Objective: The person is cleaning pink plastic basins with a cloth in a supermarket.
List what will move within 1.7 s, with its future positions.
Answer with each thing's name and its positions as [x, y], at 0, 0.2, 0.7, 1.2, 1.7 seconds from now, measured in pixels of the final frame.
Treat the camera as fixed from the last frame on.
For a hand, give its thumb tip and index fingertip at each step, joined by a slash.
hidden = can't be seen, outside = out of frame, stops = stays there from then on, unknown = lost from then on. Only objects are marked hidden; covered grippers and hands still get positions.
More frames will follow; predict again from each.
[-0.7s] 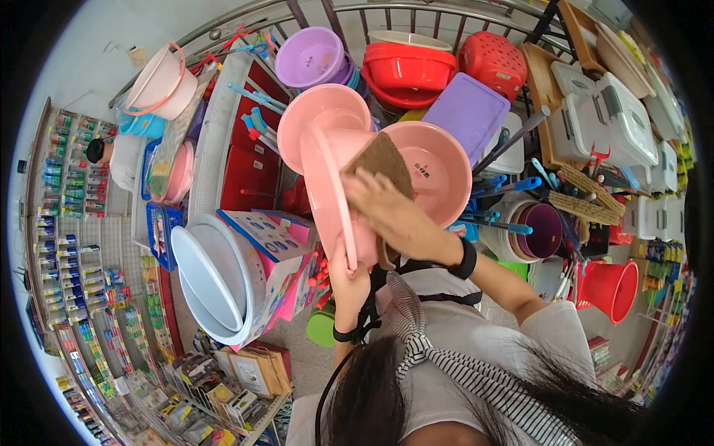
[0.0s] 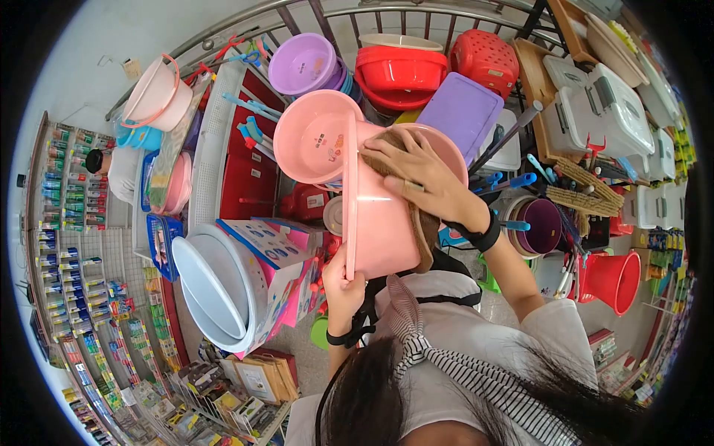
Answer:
pink plastic basin: [377, 206] [377, 199] [366, 200] [367, 197] [361, 194]
brown cleaning cloth: [404, 178] [406, 176] [406, 166] [416, 177] [431, 183]
left hand: [356, 275]/[357, 237] [355, 276]/[357, 238] [352, 274]/[361, 246] [365, 276]/[375, 243] [374, 278]/[388, 246]
right hand: [390, 178]/[372, 151] [396, 226]/[370, 198] [400, 190]/[372, 167] [405, 176]/[388, 150] [419, 177]/[417, 156]

